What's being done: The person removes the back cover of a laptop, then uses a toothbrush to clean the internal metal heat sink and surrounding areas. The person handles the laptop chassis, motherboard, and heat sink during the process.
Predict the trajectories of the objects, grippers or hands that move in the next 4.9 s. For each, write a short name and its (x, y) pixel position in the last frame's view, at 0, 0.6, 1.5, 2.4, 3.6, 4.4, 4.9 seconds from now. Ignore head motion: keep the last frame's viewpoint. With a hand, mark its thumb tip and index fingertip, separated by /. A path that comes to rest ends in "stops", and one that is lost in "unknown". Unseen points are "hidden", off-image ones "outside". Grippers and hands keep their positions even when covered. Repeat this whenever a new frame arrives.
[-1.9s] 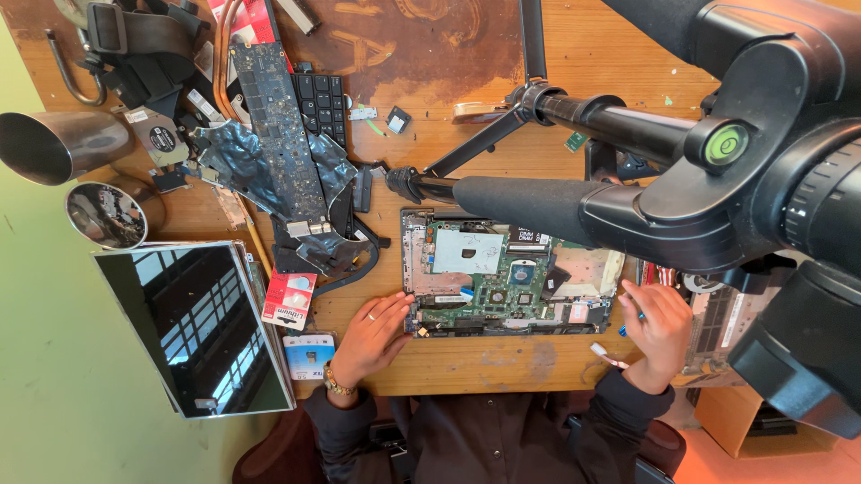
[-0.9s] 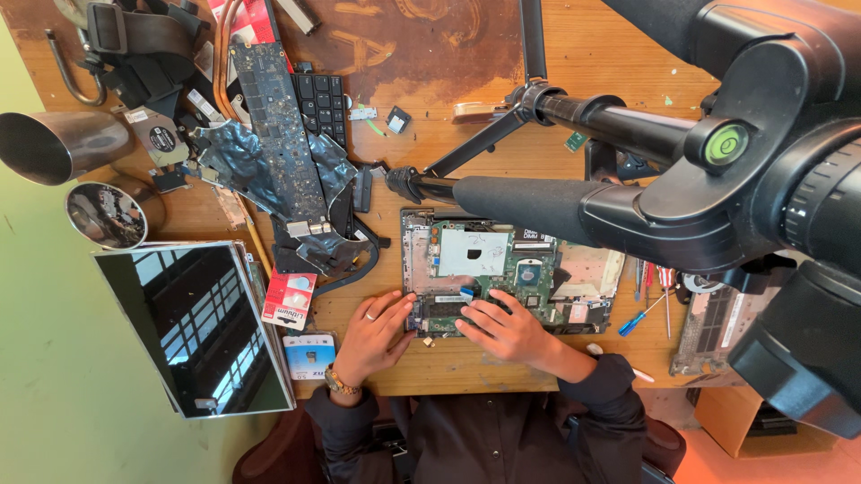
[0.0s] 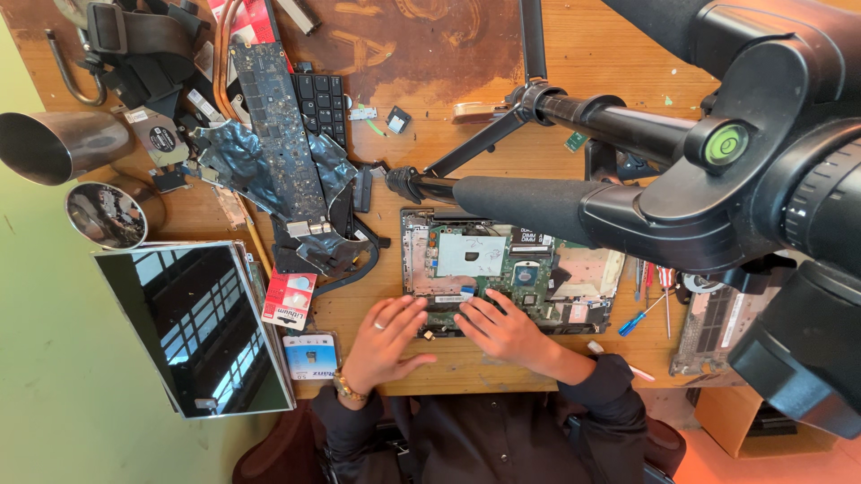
green laptop motherboard: (502, 277) (504, 278) (520, 275) (530, 273) (521, 286) (514, 294) (633, 346)
left hand: (437, 354)/(424, 310) (461, 253)/(463, 235) (430, 250)/(451, 238) (461, 280)/(469, 266) (433, 289)/(461, 260) (435, 306)/(422, 308) (459, 332)/(458, 279)
right hand: (473, 330)/(458, 315) (548, 327)/(531, 303) (600, 304)/(606, 290) (603, 264)/(607, 246) (608, 258)/(608, 246) (576, 318)/(582, 316) (687, 367)/(678, 344)

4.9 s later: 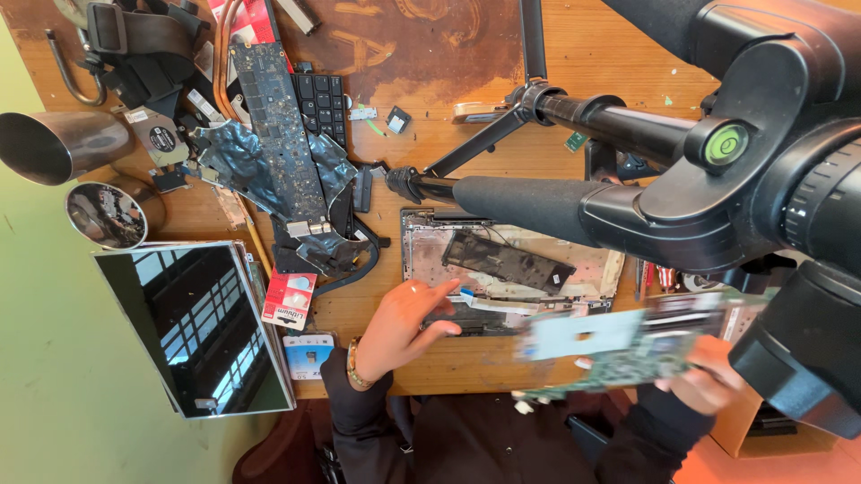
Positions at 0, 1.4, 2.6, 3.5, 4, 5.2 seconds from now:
green laptop motherboard: (632, 346) (733, 312) stops
pink and white toothbrush: (585, 364) (616, 372) (542, 313) (556, 304) (568, 290) (516, 314)
left hand: (458, 333)/(458, 280) (462, 287)/(472, 248) (491, 306)/(476, 276) stops
right hand: (686, 367)/(677, 344) (620, 376)/(636, 359) (566, 317)/(552, 308) (573, 312)/(562, 298) (577, 309)/(560, 291) (547, 312)/(528, 298)

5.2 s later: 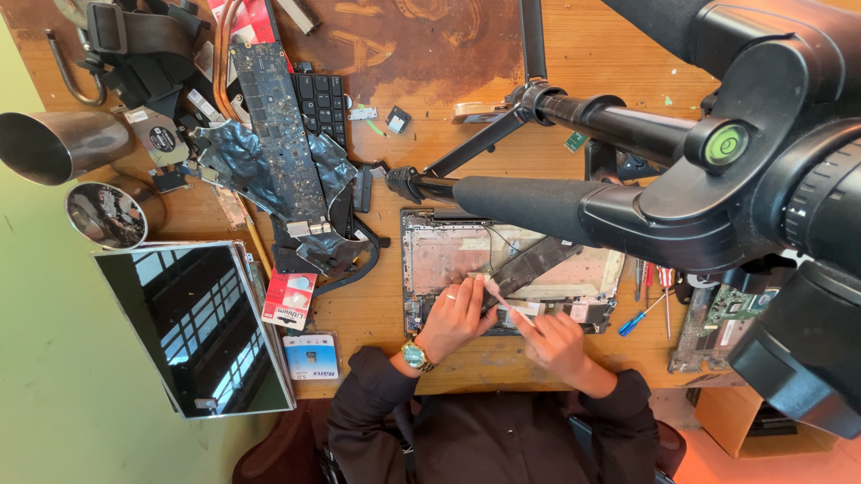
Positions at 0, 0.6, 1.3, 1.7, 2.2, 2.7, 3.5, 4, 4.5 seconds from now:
pink and white toothbrush: (517, 313) (573, 293) (543, 309) (513, 317) (496, 327) (520, 333) (540, 321) (511, 339) (492, 345)
left hand: (492, 305)/(476, 274) (493, 304)/(477, 275) (477, 321)/(471, 281) (477, 320)/(468, 282) (477, 322)/(469, 289) (477, 322)/(465, 304) (476, 323)/(462, 312) (475, 327)/(462, 306) (457, 310)/(456, 282)
right hand: (548, 312)/(529, 297) (593, 310)/(583, 292) (552, 326)/(536, 309) (529, 320)/(514, 305) (520, 335)/(495, 318) (536, 339)/(518, 326) (541, 340)/(526, 320) (531, 352)/(518, 340) (508, 352)/(500, 341)

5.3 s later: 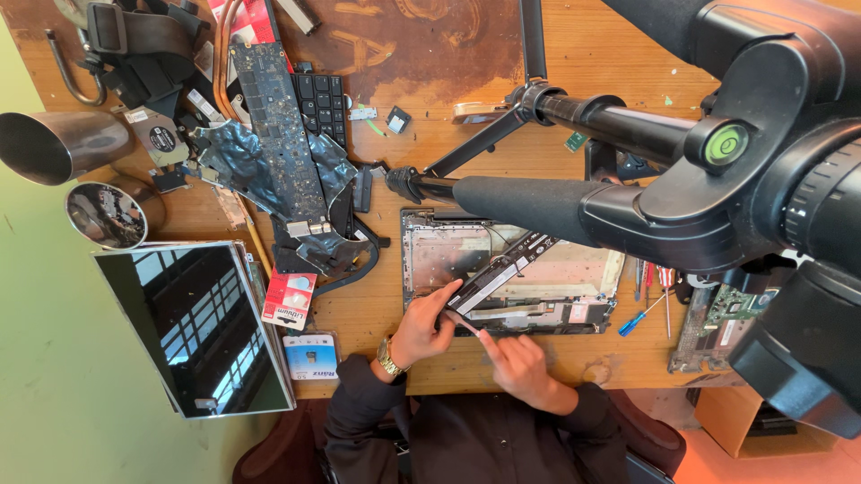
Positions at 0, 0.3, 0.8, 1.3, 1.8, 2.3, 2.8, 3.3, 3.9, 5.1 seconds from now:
flat black laptop battery: (500, 273) (501, 273) (502, 275) (519, 280) stops
pink and white toothbrush: (482, 336) (560, 306) (573, 304) (584, 320) (670, 330) (684, 333) (699, 336) (715, 339) (665, 327) (665, 327)
thin metal scraper tool: (667, 307) (667, 307) (667, 307) (667, 307) (667, 300) (667, 294) (667, 288) (625, 299) (569, 312) (566, 304)
left hand: (445, 317)/(458, 278) (451, 315)/(461, 278) (465, 312)/(465, 285) (468, 315)/(468, 295) (471, 319)/(474, 291) (477, 328)/(472, 286) stops
right hand: (504, 346)/(485, 327) (571, 323)/(567, 305) (578, 317)/(577, 303) (591, 331)/(593, 321) (668, 346)/(676, 336) (638, 275)/(646, 275) (656, 276)/(661, 272) (689, 322)/(697, 312) (553, 296)/(563, 294) (564, 312)/(575, 308)

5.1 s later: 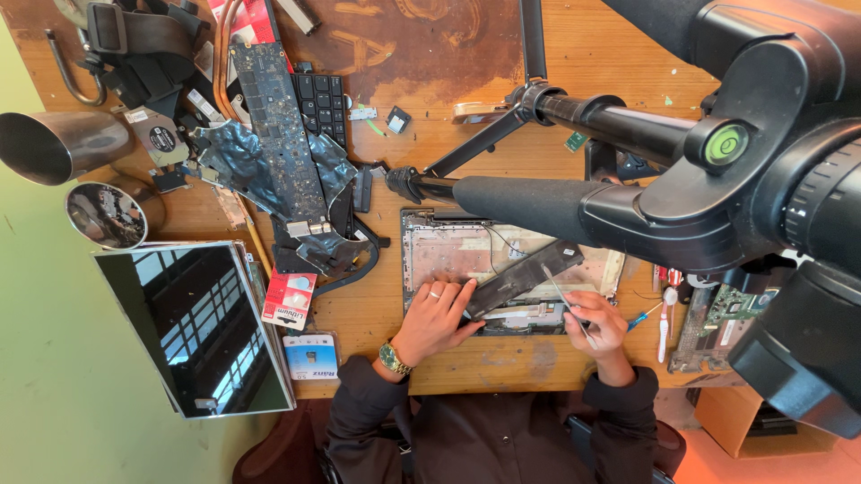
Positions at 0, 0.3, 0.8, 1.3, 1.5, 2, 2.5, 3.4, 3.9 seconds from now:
right hand: (564, 312)/(575, 307) (568, 310)/(584, 315) (550, 315)/(558, 319) (548, 315)/(555, 318) (550, 314)/(558, 317) (552, 314)/(561, 319) (554, 318)/(558, 314) (556, 311)/(565, 316) (560, 308)/(567, 314)

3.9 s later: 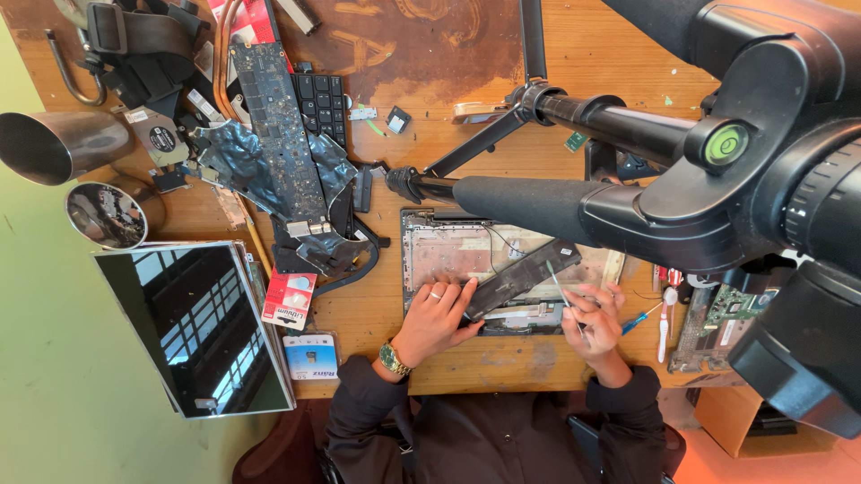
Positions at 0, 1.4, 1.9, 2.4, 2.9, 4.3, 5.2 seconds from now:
thin metal scraper tool: (566, 302) (566, 299) (570, 299) (531, 323) (527, 320) (514, 327) (581, 305)
right hand: (559, 308)/(566, 314) (557, 306)/(563, 314) (561, 306)/(566, 312) (534, 336)/(539, 340) (525, 328)/(531, 335) (517, 331)/(523, 335) (581, 306)/(587, 318)

